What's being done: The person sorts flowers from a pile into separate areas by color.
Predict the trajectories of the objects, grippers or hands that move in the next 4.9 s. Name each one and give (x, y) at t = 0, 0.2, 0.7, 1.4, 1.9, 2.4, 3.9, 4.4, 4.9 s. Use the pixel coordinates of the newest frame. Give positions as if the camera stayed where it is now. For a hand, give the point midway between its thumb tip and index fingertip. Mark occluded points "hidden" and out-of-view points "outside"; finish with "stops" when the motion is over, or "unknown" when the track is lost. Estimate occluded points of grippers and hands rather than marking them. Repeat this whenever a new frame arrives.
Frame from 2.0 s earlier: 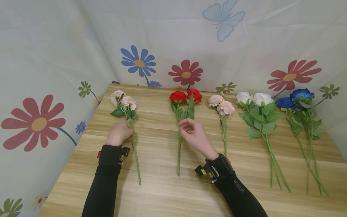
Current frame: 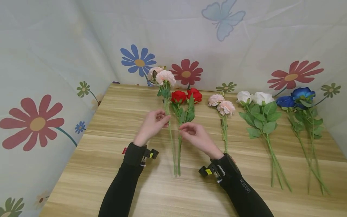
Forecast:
pink flower stem with leaves and bud: (167, 104) (170, 103) (174, 103) (178, 102) (190, 102) (210, 103) (220, 114) (214, 116) (215, 116)
left hand: (173, 118) (176, 116) (180, 117) (181, 116) (177, 115) (181, 118) (181, 120) stops
right hand: (182, 130) (180, 132) (179, 133) (182, 132) (194, 133) (211, 132) (219, 139) (217, 144) (220, 144)

